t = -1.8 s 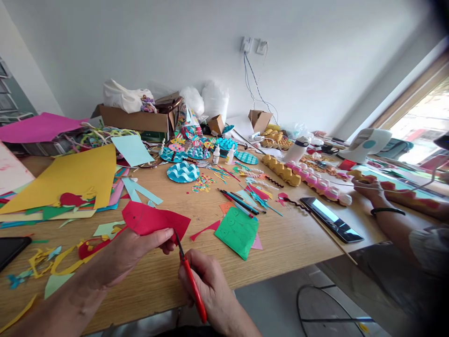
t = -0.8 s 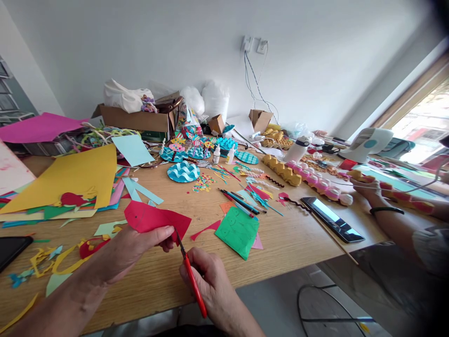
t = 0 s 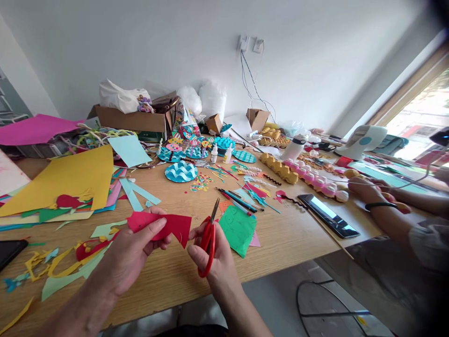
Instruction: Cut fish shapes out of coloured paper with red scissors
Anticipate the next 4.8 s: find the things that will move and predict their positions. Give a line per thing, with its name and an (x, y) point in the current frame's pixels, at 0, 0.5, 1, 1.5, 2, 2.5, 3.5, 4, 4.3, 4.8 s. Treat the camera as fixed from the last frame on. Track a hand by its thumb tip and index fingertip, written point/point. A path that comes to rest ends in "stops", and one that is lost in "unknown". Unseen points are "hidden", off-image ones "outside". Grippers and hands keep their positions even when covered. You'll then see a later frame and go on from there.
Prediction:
red paper fish cutout: (161, 226) (162, 247) (150, 237) (145, 234) (152, 242) (160, 250) (166, 252) (164, 254) stops
red-handled scissors: (208, 239) (208, 227) (201, 235) (192, 267) (194, 266) (193, 272) stops
left hand: (172, 220)/(163, 214) (150, 217)/(163, 212) (169, 225)/(169, 224) (159, 217)/(153, 210) (167, 223)/(168, 218) (179, 228)/(182, 225) (184, 227)/(182, 238) (185, 228)/(182, 236) (185, 229)/(183, 238) (183, 230)/(184, 240)
right hand: (185, 248)/(195, 239) (187, 237)/(198, 227) (183, 232)/(193, 240) (175, 258)/(192, 273) (177, 256)/(188, 272) (174, 253)/(182, 274) (178, 252)/(186, 274) (177, 255)/(188, 276) (178, 258)/(189, 277) (178, 260)/(188, 277)

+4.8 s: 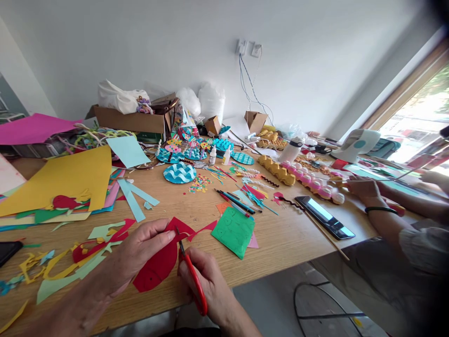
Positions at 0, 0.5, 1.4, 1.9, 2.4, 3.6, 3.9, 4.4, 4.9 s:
red paper fish cutout: (161, 257) (159, 260) (150, 268) (147, 269) (150, 263) (176, 202) (166, 206) (173, 202) (156, 201)
red-handled scissors: (193, 276) (194, 277) (192, 280) (191, 280) (192, 271) (212, 203) (203, 211) (198, 218) (192, 229)
left hand: (182, 230)/(183, 241) (181, 235)/(185, 241) (179, 242)/(184, 245) (178, 247)/(185, 252) (180, 241)/(181, 247) unknown
right hand: (177, 261)/(186, 278) (178, 263)/(188, 280) (176, 269)/(187, 284) (175, 268)/(186, 285) (176, 260)/(188, 278) (194, 205)/(201, 202) (186, 211)/(194, 208) (179, 222)/(189, 218) (174, 227)/(184, 235)

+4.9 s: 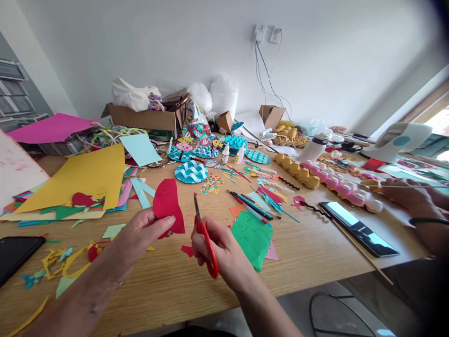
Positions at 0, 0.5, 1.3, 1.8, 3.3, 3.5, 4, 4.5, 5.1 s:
red paper fish cutout: (168, 206) (166, 203) (179, 203) (165, 196) (171, 201) (170, 201) (170, 204) (173, 207) (175, 208)
red-handled scissors: (206, 240) (203, 273) (209, 224) (203, 276) (203, 277) (202, 277) (204, 278) stops
left hand: (178, 217)/(176, 226) (177, 214)/(174, 224) (187, 223)/(184, 238) (181, 219)/(179, 229) (182, 224)/(181, 237) (181, 225)/(179, 236) (181, 227)/(178, 238) (183, 233)/(182, 243) (182, 230)/(178, 238)
right hand: (187, 237)/(197, 245) (188, 270)/(204, 283) (185, 226)/(197, 222) (185, 260)/(198, 281) (187, 257)/(198, 281) (186, 258)/(199, 281) (183, 262)/(198, 282) (188, 268)/(201, 283) (189, 264)/(203, 284)

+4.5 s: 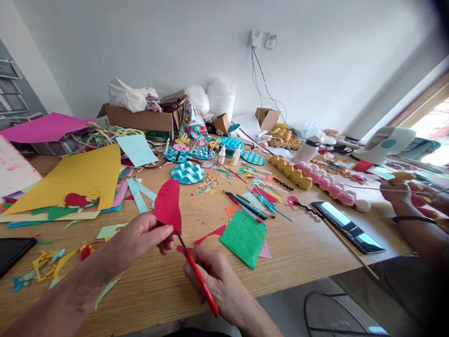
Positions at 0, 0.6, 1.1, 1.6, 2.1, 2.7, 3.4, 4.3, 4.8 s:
red paper fish cutout: (168, 206) (170, 206) (172, 210) (172, 211) (173, 215) (173, 216) (171, 216) (175, 224) (183, 225)
red-handled scissors: (199, 277) (199, 277) (199, 278) (200, 278) (199, 279) (199, 279) (201, 278) (211, 284) (218, 283)
left hand: (177, 231)/(177, 241) (176, 229)/(172, 236) (176, 231)/(169, 241) (176, 230)/(169, 242) (176, 233)/(170, 243) (176, 233)/(169, 243) (178, 227)/(169, 241) (193, 233)/(189, 247) (202, 234)/(195, 243)
right hand: (182, 266)/(195, 281) (183, 262)/(197, 281) (183, 266)/(195, 282) (184, 266)/(200, 282) (185, 267)/(199, 283) (185, 265)/(199, 281) (186, 266)/(199, 280) (197, 262)/(195, 281) (210, 266)/(200, 280)

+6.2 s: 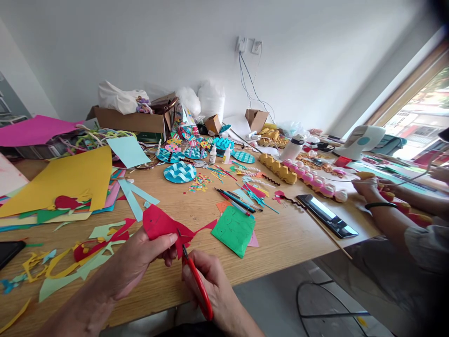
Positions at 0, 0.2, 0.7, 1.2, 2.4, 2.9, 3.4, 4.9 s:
red paper fish cutout: (163, 227) (163, 228) (165, 231) (165, 233) (168, 237) (170, 239) (168, 240) (174, 246)
right hand: (178, 263)/(190, 284) (178, 265)/(190, 285) (177, 266)/(191, 284) (180, 269)/(190, 288) (180, 267)/(190, 286) (182, 269)/(177, 286) (181, 268)/(197, 287) (184, 265)/(192, 287)

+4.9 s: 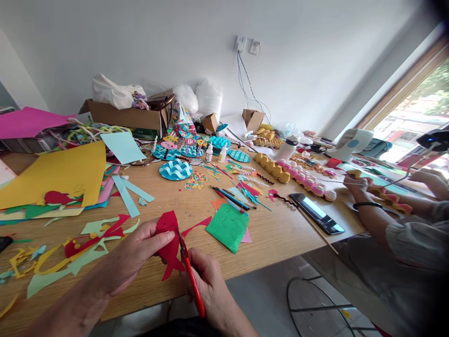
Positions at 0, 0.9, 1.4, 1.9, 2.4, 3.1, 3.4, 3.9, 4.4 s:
red paper fish cutout: (168, 241) (167, 245) (166, 246) (165, 250) (165, 252) (164, 257) stops
right hand: (178, 259)/(185, 281) (180, 265)/(191, 282) stops

